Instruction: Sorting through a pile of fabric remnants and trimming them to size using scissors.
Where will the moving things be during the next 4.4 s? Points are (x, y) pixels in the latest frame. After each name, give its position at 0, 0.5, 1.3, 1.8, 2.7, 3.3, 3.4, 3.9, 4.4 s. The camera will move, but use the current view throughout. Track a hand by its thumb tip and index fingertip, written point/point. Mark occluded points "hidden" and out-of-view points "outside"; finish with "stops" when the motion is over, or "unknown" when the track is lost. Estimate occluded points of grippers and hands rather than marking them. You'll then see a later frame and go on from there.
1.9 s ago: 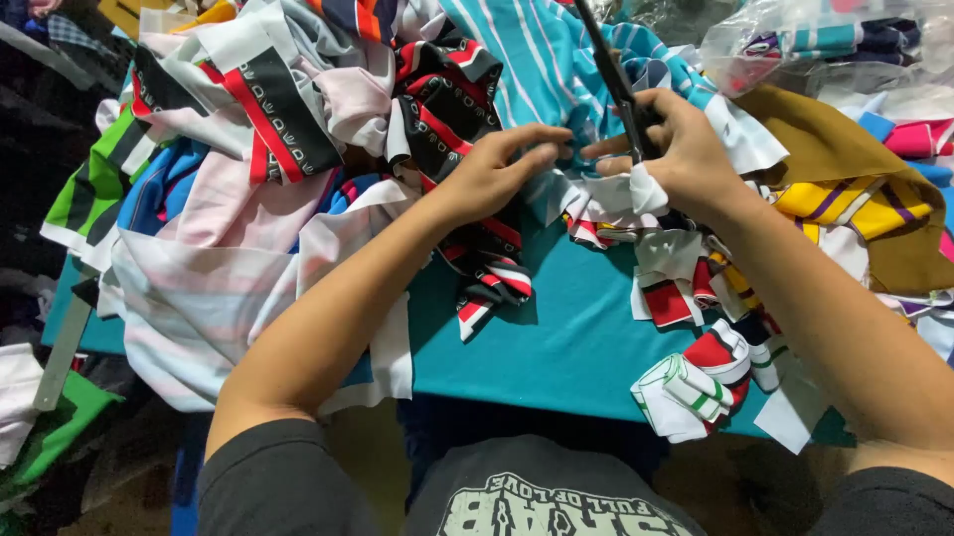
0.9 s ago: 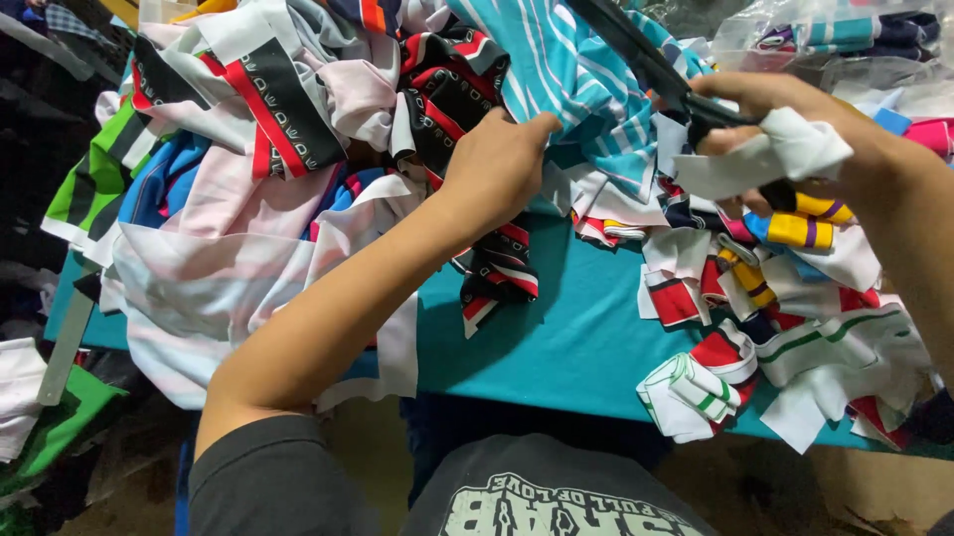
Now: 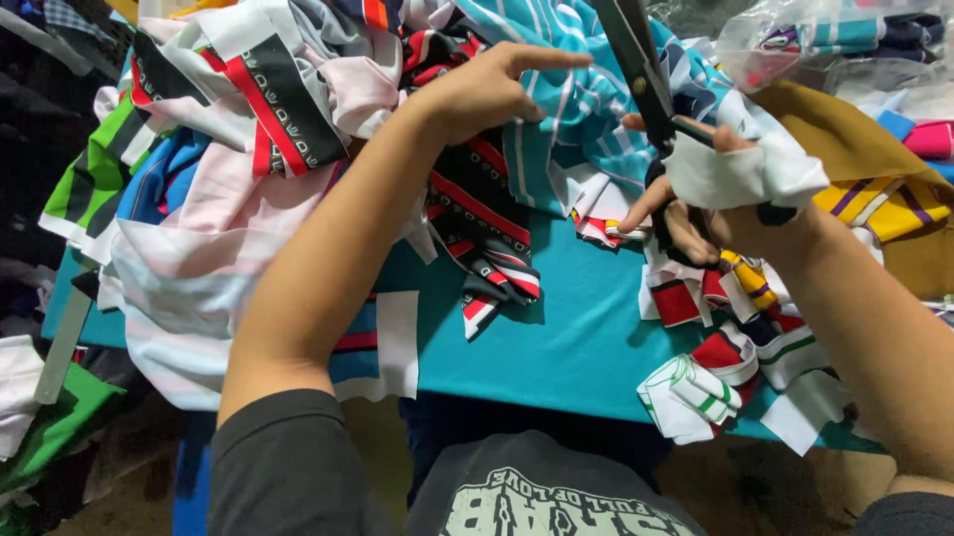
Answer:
large black-handled scissors: (657, 122) (668, 201) (679, 197) (679, 233) (604, 167) (580, 191) stops
left hand: (533, 118)/(589, 64) (552, 80)/(575, 65) (537, 114)/(580, 125) (554, 77)/(556, 20) (562, 88)/(544, 7) (548, 122)/(517, 20) (551, 124)/(520, 26) (529, 72)/(537, 31) (549, 126)/(529, 26)
right hand: (724, 136)/(627, 122) (725, 244)/(639, 226) (701, 255)/(665, 192) (740, 284)/(666, 239) (634, 202)/(655, 268) (609, 239)/(603, 282) (606, 241)/(600, 287) (599, 251)/(565, 221) (628, 263)/(593, 288)

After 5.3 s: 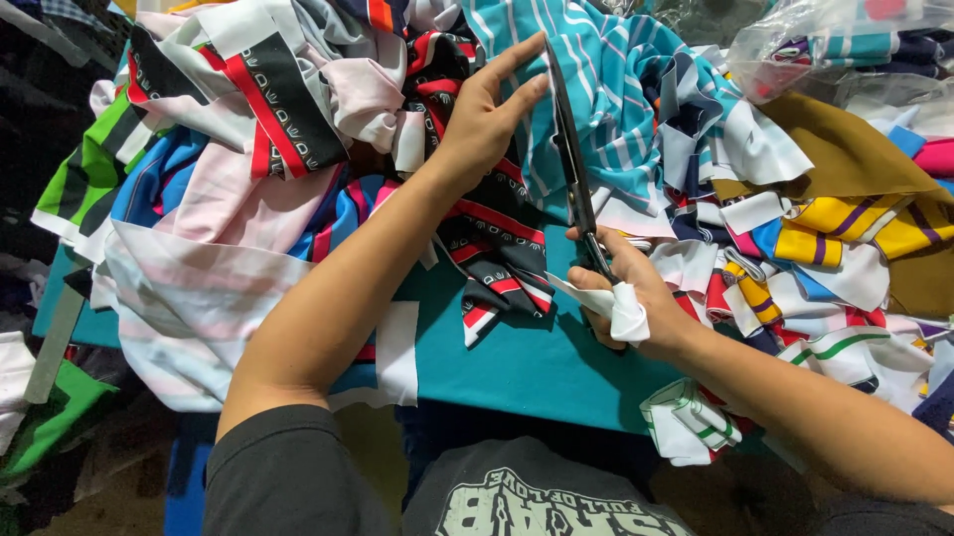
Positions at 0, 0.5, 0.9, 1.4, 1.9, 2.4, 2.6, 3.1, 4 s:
left hand: (539, 88)/(539, 37) (551, 129)/(534, 35) (539, 95)/(537, 38) (538, 92)/(536, 35) (544, 108)/(535, 41) (549, 122)/(535, 32) (550, 133)/(534, 36) (551, 138)/(535, 38) (543, 120)/(526, 19)
right hand: (576, 272)/(564, 238) (588, 263)/(571, 232) (608, 217)/(601, 278) (604, 232)/(597, 315) (603, 231)/(594, 315) (598, 222)/(608, 290) (610, 222)/(598, 285) (594, 254)/(580, 219) (574, 280)/(573, 226)

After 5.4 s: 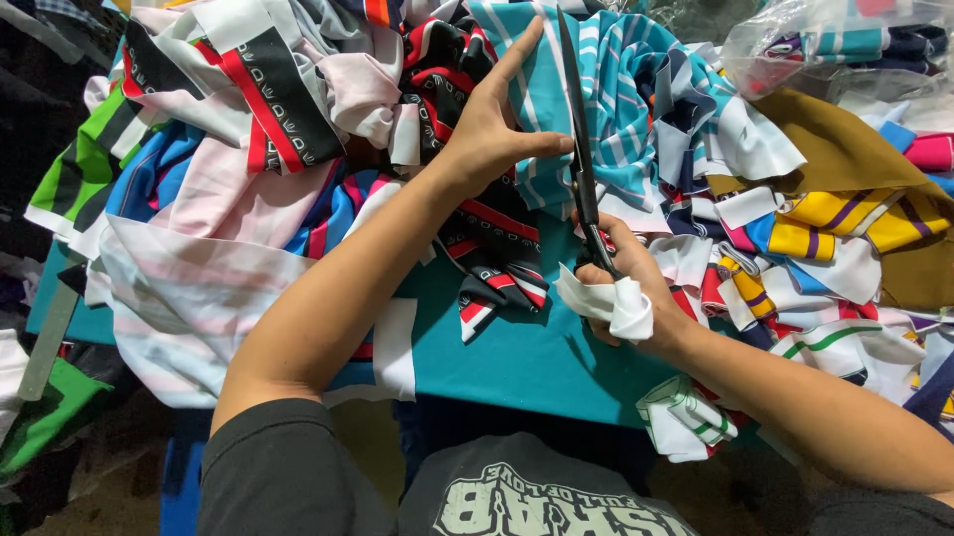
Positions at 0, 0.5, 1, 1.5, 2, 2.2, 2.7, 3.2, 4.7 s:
left hand: (565, 143)/(538, 23) (534, 73)/(536, 22) (549, 122)/(530, 17) (563, 134)/(537, 24) (566, 141)/(541, 27) (564, 141)/(540, 28) (535, 78)/(533, 26) (556, 127)/(536, 25) (506, 55)/(501, 46)
right hand: (570, 266)/(581, 215) (572, 267)/(575, 221) (578, 268)/(580, 218) (579, 269)/(586, 215) (591, 258)/(593, 223) (577, 263)/(582, 215) (572, 270)/(578, 217) (580, 269)/(585, 215) (581, 265)/(570, 219)

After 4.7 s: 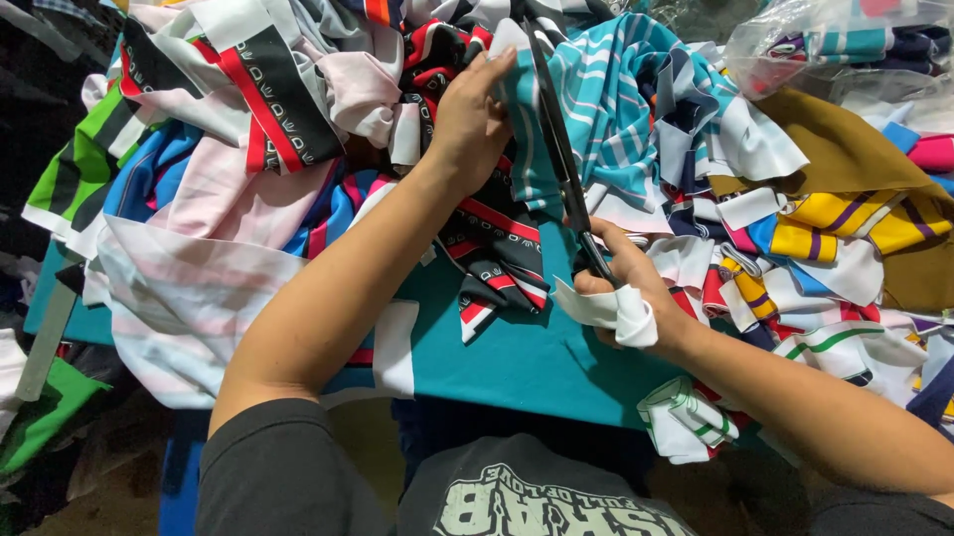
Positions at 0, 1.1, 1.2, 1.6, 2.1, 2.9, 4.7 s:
large black-handled scissors: (572, 195) (584, 192) (586, 192) (586, 192) (587, 192) (587, 192) (640, 132)
large turquoise white-striped fabric: (611, 97) (624, 100) (625, 99) (624, 99) (624, 98) (624, 98) (634, 74)
turquoise white-striped fabric strip: (529, 127) (547, 125) (551, 125) (554, 127) (553, 127) (555, 132) (600, 206)
left hand: (507, 56)/(502, 46) (516, 82)/(539, 66) (521, 85)/(542, 69) (525, 86)/(547, 77) (522, 83)/(548, 73) (525, 92)/(554, 81) (625, 228)/(612, 212)
right hand: (582, 267)/(571, 221) (597, 279)/(578, 222) (600, 278)/(579, 222) (584, 263)/(587, 219) (577, 281)/(585, 218) (570, 264)/(580, 215) (687, 152)/(680, 103)

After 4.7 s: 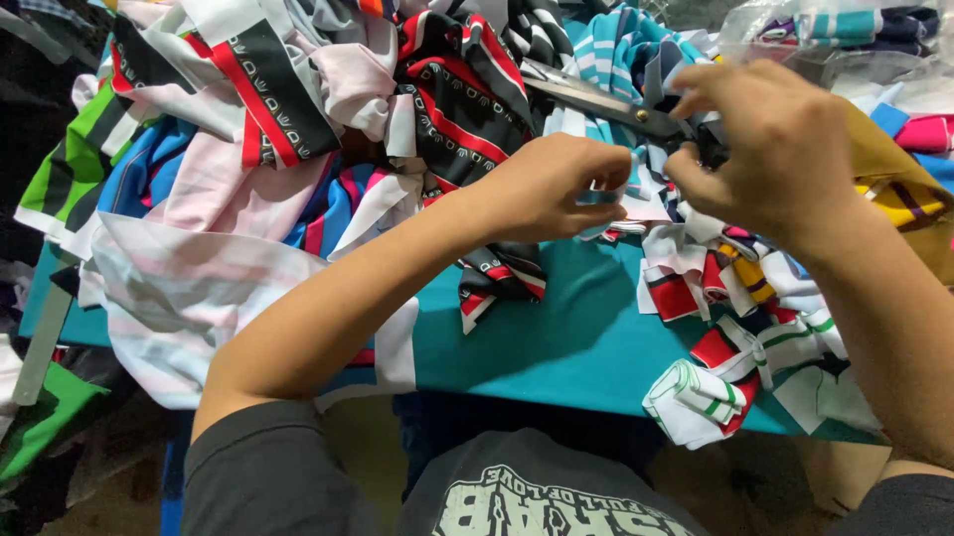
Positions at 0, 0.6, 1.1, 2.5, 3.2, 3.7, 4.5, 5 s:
turquoise white-striped fabric strip: (599, 194) (657, 138) (564, 132) (661, 151) (602, 115) (571, 190) (604, 209) (610, 194)
left hand: (625, 216)/(612, 199) (663, 118)/(673, 110) (462, 31)/(445, 33) (645, 120)/(637, 117) (492, 4)/(501, 12) (482, 175)/(491, 107) (616, 210)/(611, 193) (599, 188)/(602, 177)
right hand: (684, 138)/(677, 89) (581, 140)/(542, 129) (641, 215)/(594, 183) (648, 214)/(635, 179) (675, 210)/(661, 227) (647, 213)/(637, 226) (635, 219)/(619, 231) (640, 201)/(628, 191)

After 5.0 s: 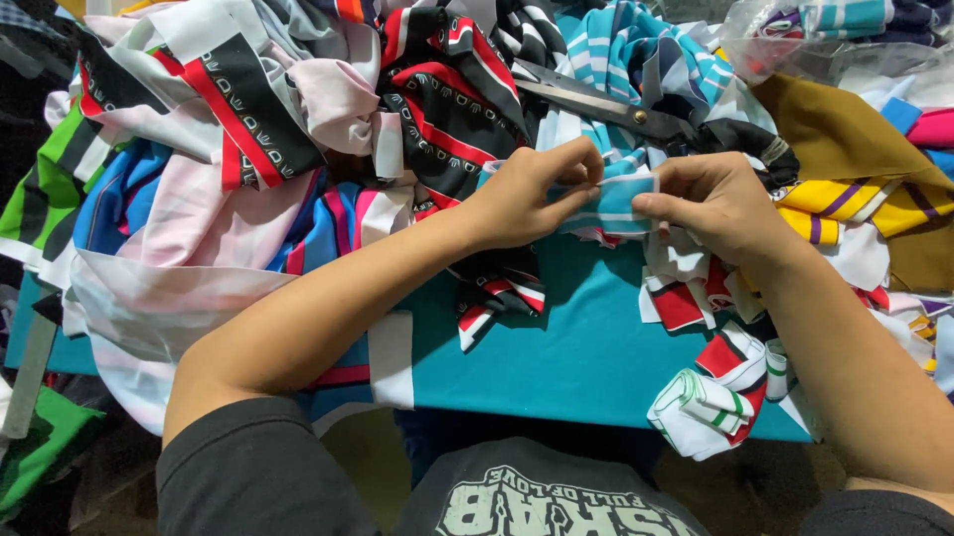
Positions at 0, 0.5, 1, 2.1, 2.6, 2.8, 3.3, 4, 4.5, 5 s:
turquoise white-striped fabric strip: (608, 201) (605, 205) (612, 201) (621, 100) (602, 83) (605, 75) (569, 139) (613, 206) (613, 204) (584, 189)
left hand: (596, 196)/(600, 184) (612, 206)/(601, 202) (614, 202)/(606, 197) (490, 66)/(475, 75) (477, 52)/(467, 24) (465, 30)/(461, 20) (490, 52)/(484, 23) (620, 200)/(605, 183) (624, 194)/(606, 186) (595, 189)/(597, 181)
right hand: (640, 207)/(627, 196) (631, 196)/(626, 207) (635, 183)/(633, 187) (762, 94)/(761, 111) (743, 100)/(742, 106) (751, 97)/(759, 97) (686, 157)/(686, 151) (622, 199)/(619, 198) (633, 194)/(611, 190) (622, 225)/(604, 171)

